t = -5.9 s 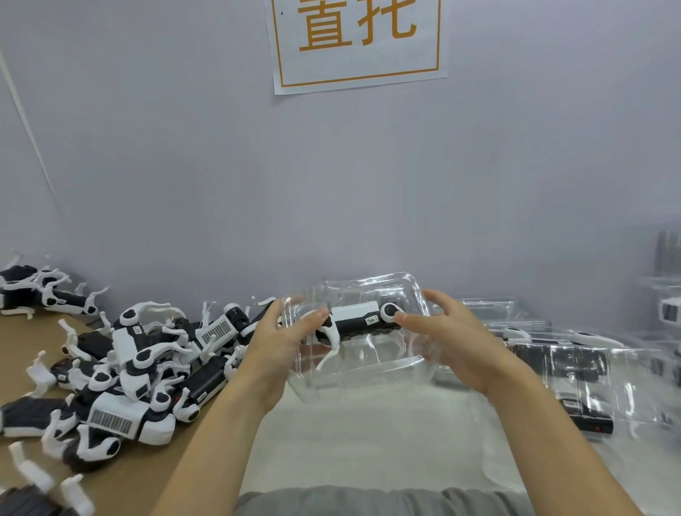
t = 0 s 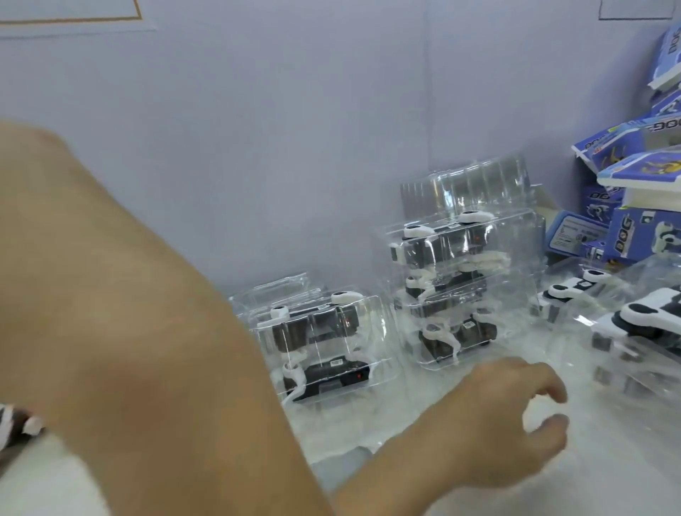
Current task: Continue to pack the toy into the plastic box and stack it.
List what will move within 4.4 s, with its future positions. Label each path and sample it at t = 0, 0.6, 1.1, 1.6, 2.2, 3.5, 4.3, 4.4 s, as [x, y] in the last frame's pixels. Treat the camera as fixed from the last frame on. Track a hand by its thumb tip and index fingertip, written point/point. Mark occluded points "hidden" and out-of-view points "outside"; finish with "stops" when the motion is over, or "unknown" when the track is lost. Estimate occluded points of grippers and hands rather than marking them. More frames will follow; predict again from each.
clear plastic blister tray: hidden hidden hidden [116, 341] [107, 278] [52, 313] outside outside
clear plastic blister tray: hidden hidden hidden hidden hidden hidden [73, 309] [82, 325]
left hand: [565, 410]/[565, 387] [218, 319]/[244, 297] [236, 311]/[236, 317] [170, 342]/[166, 311] [107, 251]/[99, 233] [41, 274]/[6, 259] outside outside

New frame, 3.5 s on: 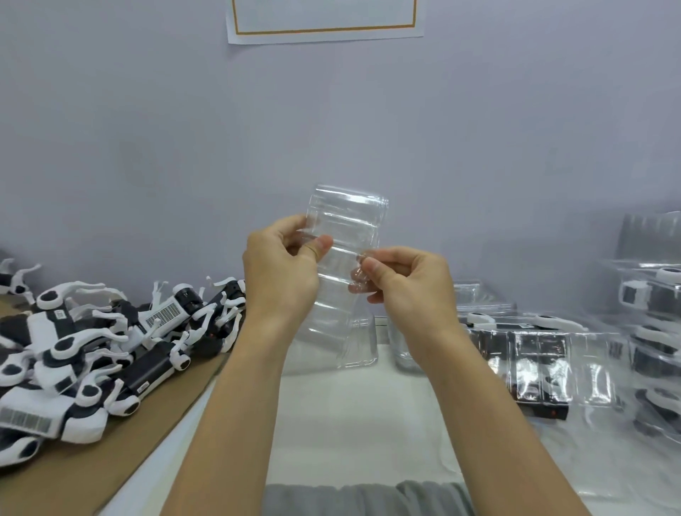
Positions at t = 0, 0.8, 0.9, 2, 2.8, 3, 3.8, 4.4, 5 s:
black and white toy robot dog: [167, 314] [167, 314] [167, 314] [167, 314] [167, 314] [167, 314] [202, 275] [196, 247] [382, 228]
clear plastic blister tray: [338, 266] [239, 230] [211, 215] hidden [352, 426] stops
clear plastic blister tray: hidden [355, 271] [353, 285] [325, 291] stops
left hand: [328, 232]/[323, 216] [234, 199]/[228, 180] [202, 185]/[195, 168] [315, 333]/[319, 316] [223, 336]/[224, 313] [224, 345]/[231, 315] [164, 239]/[156, 218] [164, 227]/[164, 213] [316, 268]/[332, 259]
right hand: [363, 260]/[356, 258] [390, 264]/[380, 258] [387, 266]/[376, 260] [375, 230]/[359, 228] [334, 320]/[324, 315] [332, 323]/[323, 319] [326, 313]/[316, 312] [313, 302]/[301, 306] [367, 223]/[360, 234]

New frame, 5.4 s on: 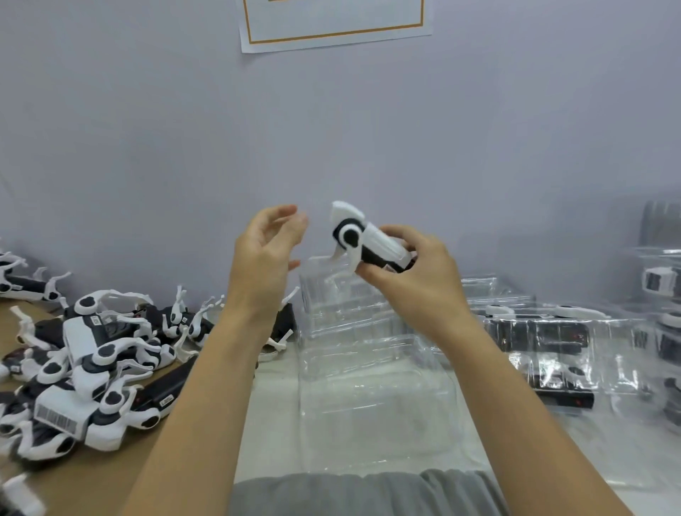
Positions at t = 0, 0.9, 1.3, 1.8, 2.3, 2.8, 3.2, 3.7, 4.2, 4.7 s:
black and white toy robot dog: [372, 245] [366, 265] [367, 286] [362, 331] [341, 360] [337, 364] [333, 369] [333, 382] stops
clear plastic blister tray: [377, 417] [377, 417] [377, 417] [377, 417] [361, 409] [352, 409] stops
left hand: [302, 213]/[301, 207] [332, 236]/[349, 251] [335, 242]/[352, 272] [311, 353]/[319, 347] [299, 354]/[317, 342] [306, 343]/[316, 350] [306, 354]/[314, 356] [306, 374]/[311, 359] [304, 376]/[312, 360] [302, 378]/[311, 359]
right hand: [354, 262]/[368, 235] [361, 280]/[361, 260] [361, 298]/[346, 253] [363, 348]/[333, 316] [338, 379]/[317, 347] [330, 381]/[306, 353] [328, 387]/[306, 359] [335, 385]/[306, 361] [332, 387]/[306, 366] [298, 396]/[305, 359]

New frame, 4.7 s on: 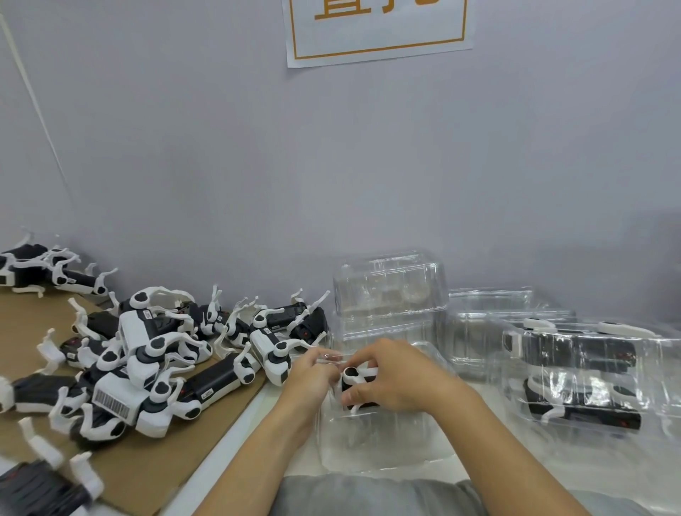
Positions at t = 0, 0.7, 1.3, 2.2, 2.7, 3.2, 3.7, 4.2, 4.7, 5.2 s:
black and white toy robot dog: [364, 387] [381, 383] [380, 380] [363, 388] [383, 383] [399, 385] [407, 389] [396, 384] [380, 385] [389, 384]
left hand: [334, 380]/[343, 362] [334, 377]/[340, 360] [337, 377]/[341, 359] [346, 370]/[343, 359] [361, 340]/[365, 335] [428, 408]/[402, 383] [438, 421]/[402, 385] [404, 362]/[394, 370] [353, 354]/[343, 343] [415, 398]/[399, 366]
right hand: [333, 397]/[338, 362] [399, 357]/[396, 344] [416, 365]/[404, 354] [348, 374]/[331, 372] [401, 346]/[393, 331] stops

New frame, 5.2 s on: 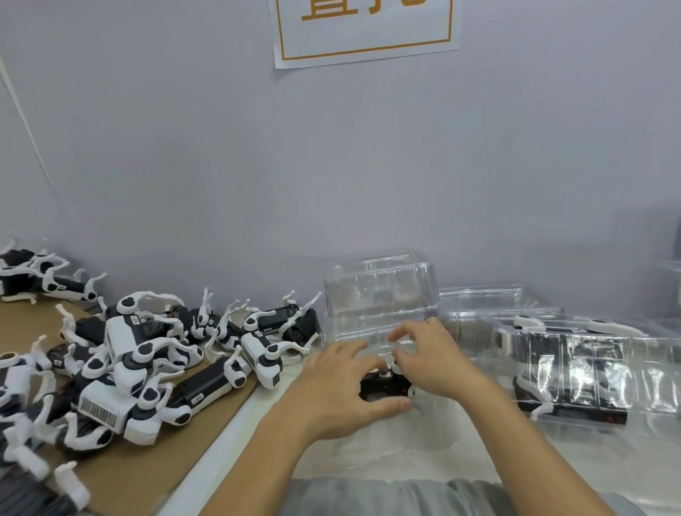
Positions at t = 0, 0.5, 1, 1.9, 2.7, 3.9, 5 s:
black and white toy robot dog: [381, 385] [380, 387] [335, 320] [288, 260] [292, 262] [336, 291] [335, 297]
clear plastic blister tray: [381, 406] [378, 407] [335, 325] [278, 257] [281, 263] [327, 297] [331, 308]
left hand: [407, 398]/[390, 367] [400, 426]/[387, 368] [346, 336]/[339, 312] [242, 261]/[292, 269] [246, 258]/[292, 259] [298, 275]/[325, 282] [312, 283]/[329, 279]
right hand: [393, 347]/[386, 335] [391, 347]/[384, 337] [434, 253]/[412, 239] [314, 300]/[321, 296] [317, 302]/[315, 288] [349, 264]/[354, 245] [353, 276]/[361, 263]

